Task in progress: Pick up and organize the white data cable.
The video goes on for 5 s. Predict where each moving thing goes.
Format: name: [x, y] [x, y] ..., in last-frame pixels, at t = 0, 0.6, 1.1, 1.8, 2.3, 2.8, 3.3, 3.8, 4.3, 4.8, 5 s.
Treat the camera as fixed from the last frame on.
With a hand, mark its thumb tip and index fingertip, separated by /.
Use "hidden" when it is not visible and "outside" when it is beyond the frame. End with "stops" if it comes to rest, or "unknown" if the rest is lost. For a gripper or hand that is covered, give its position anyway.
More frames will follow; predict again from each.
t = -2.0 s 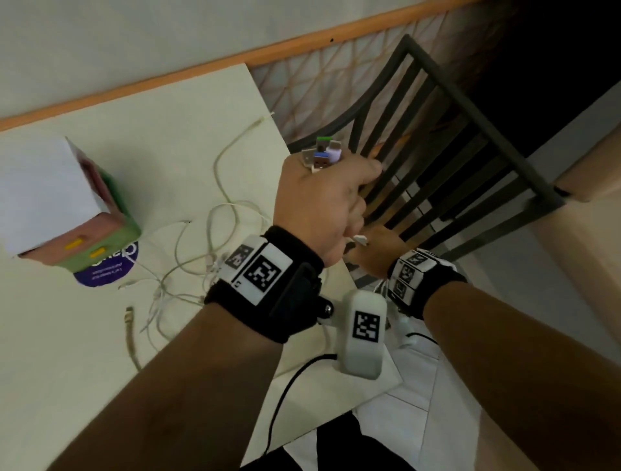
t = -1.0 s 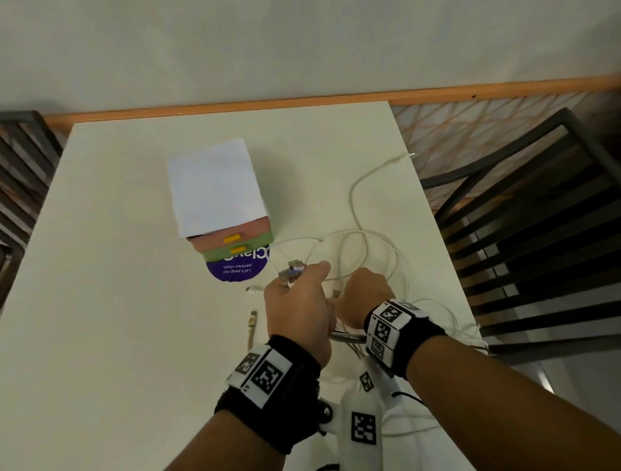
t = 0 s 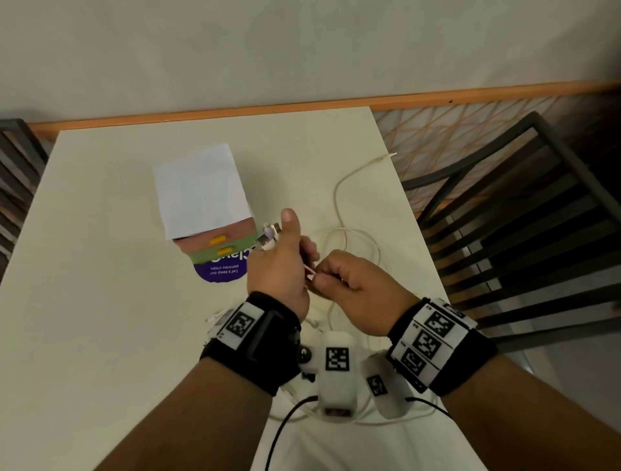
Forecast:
bundle of white USB cables: [269, 234] [320, 234] [350, 226] [428, 209] [545, 227] [559, 238] [501, 209] [539, 213] [547, 233] [471, 197] [457, 185]
thin white data cable: [311, 271] [355, 220] [374, 216] [464, 244] [568, 318] [558, 312] [550, 307] [542, 303] [557, 266] [517, 311] [512, 303]
left hand: [289, 211]/[305, 248] [350, 218]/[330, 203] [387, 219]/[389, 218] [468, 197]/[452, 232] [603, 221]/[548, 261] outside/[609, 282] outside/[609, 265] [581, 211]/[555, 254] [593, 232]/[570, 273] [608, 201]/[576, 253] [599, 187]/[570, 245]
right hand: [315, 277]/[323, 291] [376, 234]/[375, 249] [386, 235]/[382, 253] [457, 266]/[450, 276] [511, 335]/[496, 315] [493, 296]/[504, 302] [477, 316]/[498, 337] [507, 303]/[506, 308] [542, 268]/[516, 269] [472, 314]/[468, 329] [478, 315]/[474, 333]

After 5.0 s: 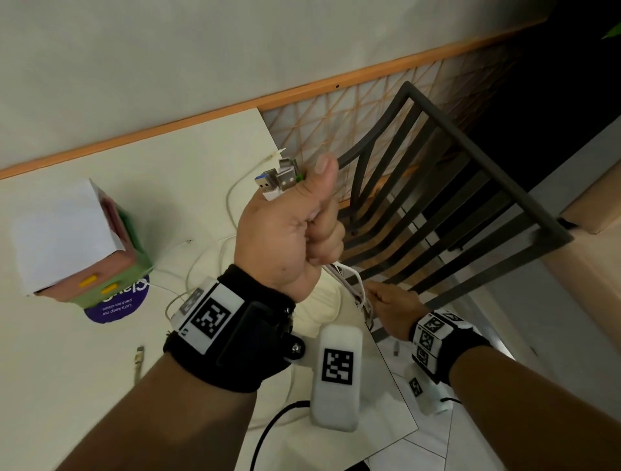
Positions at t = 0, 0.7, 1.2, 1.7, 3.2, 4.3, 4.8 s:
bundle of white USB cables: [278, 178] [317, 200] [358, 200] [339, 184] [163, 275] [153, 268] [140, 259]
white data cable: hidden hidden hidden hidden [229, 239] [180, 258] [176, 281]
left hand: [321, 164]/[304, 225] [372, 194]/[345, 243] [438, 226]/[388, 256] [403, 204]/[357, 230] [202, 268]/[193, 278] [176, 250]/[176, 270] [151, 232]/[189, 260]

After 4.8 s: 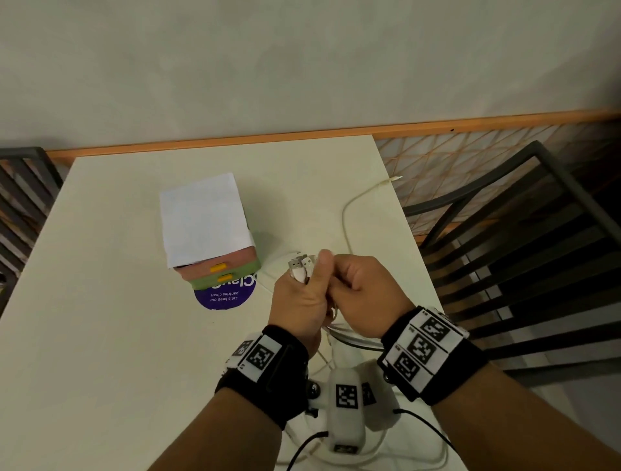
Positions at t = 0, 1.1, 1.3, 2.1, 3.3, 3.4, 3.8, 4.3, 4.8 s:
bundle of white USB cables: [301, 266] [334, 258] [277, 245] [321, 253] [350, 270] [319, 254] [298, 243] [359, 256] [328, 235]
white data cable: [330, 296] [355, 252] [332, 254] [353, 265] [366, 258] [357, 260] [352, 250] [317, 227] [309, 215]
left hand: [330, 245]/[335, 276] [361, 246]/[358, 236] [311, 228]/[305, 240] [348, 240]/[348, 252] [376, 259]/[379, 262] [351, 247]/[346, 249] [332, 230]/[336, 237] [388, 251]/[386, 259] [365, 224]/[360, 233]
right hand: [322, 274]/[323, 293] [354, 265]/[345, 268] [350, 267]/[351, 282] [356, 270]/[356, 288] [375, 274]/[363, 283] [372, 272]/[367, 289] [376, 270]/[378, 289] [385, 268]/[372, 274] [401, 274]/[395, 289]

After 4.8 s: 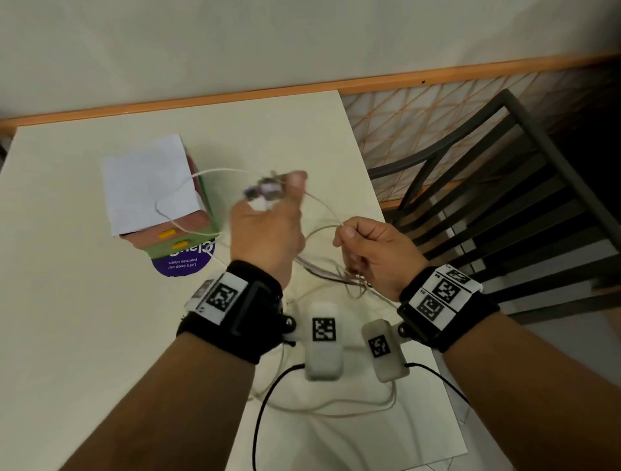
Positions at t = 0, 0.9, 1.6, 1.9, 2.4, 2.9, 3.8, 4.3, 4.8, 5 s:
bundle of white USB cables: [264, 191] [252, 184] [448, 219] [446, 225] [421, 227] [354, 210] [459, 236] [505, 232] [475, 248] [464, 245]
white data cable: [243, 172] [306, 181] [491, 259] [508, 247] [466, 280] [441, 270] [519, 318] hidden hidden hidden
left hand: [299, 178]/[299, 189] [285, 164]/[285, 175] [490, 217]/[474, 223] [487, 213]/[480, 215] [464, 217]/[458, 215] [394, 195]/[394, 187] [520, 236]/[455, 264] [610, 269]/[554, 285] [611, 280]/[544, 297] [561, 271]/[519, 288]
right hand: [342, 229]/[336, 244] [334, 245]/[323, 253] [492, 289]/[485, 307] [499, 290]/[487, 318] [481, 310]/[478, 334] [448, 342]/[450, 358] [467, 331]/[475, 331] [458, 321]/[471, 320] [432, 309]/[418, 308] [433, 307]/[435, 315]

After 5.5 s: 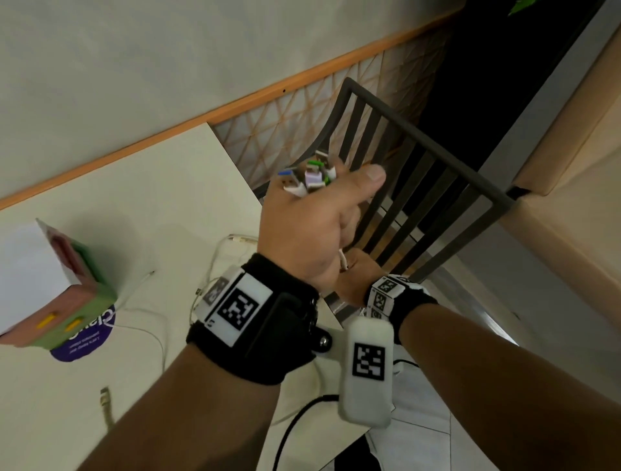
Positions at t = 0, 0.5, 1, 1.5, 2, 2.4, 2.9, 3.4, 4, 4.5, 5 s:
bundle of white USB cables: [309, 176] [274, 170] [263, 252] [285, 327] [180, 284] [141, 294] [125, 290] [90, 283] [62, 299] [94, 300] [155, 273]
beige braided cable: [197, 299] [197, 299] [197, 299] [197, 299] [197, 299] [232, 251] [221, 254] [185, 291] [215, 266] [193, 262] [209, 267]
left hand: [368, 176]/[332, 208] [333, 168]/[292, 202] [306, 248]/[284, 266] [269, 255]/[263, 245] [217, 275]/[190, 290] [185, 278]/[145, 307] [175, 268]/[139, 292] [114, 242]/[134, 276] [122, 281]/[89, 312] [128, 270]/[129, 299] [200, 255]/[188, 275]
right hand: [327, 279]/[339, 287] [295, 254]/[326, 271] [315, 306]/[292, 264] [210, 278]/[201, 269] [199, 256]/[188, 251] [264, 252]/[274, 253] [246, 249]/[246, 253] [194, 304]/[207, 298] [228, 264]/[235, 246] [194, 268]/[204, 278] [185, 213]/[198, 258]

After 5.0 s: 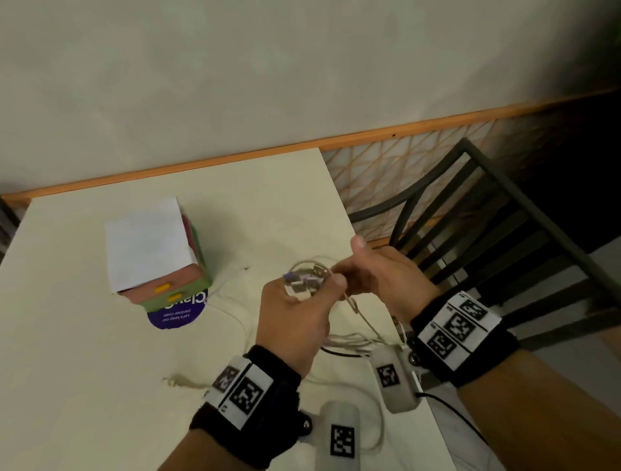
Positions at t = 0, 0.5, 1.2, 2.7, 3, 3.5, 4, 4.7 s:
bundle of white USB cables: [304, 284] [278, 285] [289, 269] [516, 229] [481, 236] [366, 272] [376, 365] [213, 255]
beige braided cable: [344, 291] [342, 275] [322, 221] hidden hidden hidden hidden hidden
white charging cable: [238, 322] [238, 322] [238, 322] [238, 322] [238, 322] [238, 322] [238, 322] [290, 292]
left hand: [342, 278]/[339, 296] [302, 263]/[319, 276] [322, 255]/[326, 272] [591, 246]/[579, 298] outside/[532, 308] [417, 285]/[389, 302] [365, 280]/[372, 262] [267, 233]/[240, 274]
right hand: [348, 239]/[327, 278] [357, 282]/[350, 273] [331, 242]/[320, 256] [526, 376]/[463, 367] [434, 355]/[439, 356] [414, 318]/[381, 235] [323, 290]/[299, 260] [269, 302]/[298, 332]

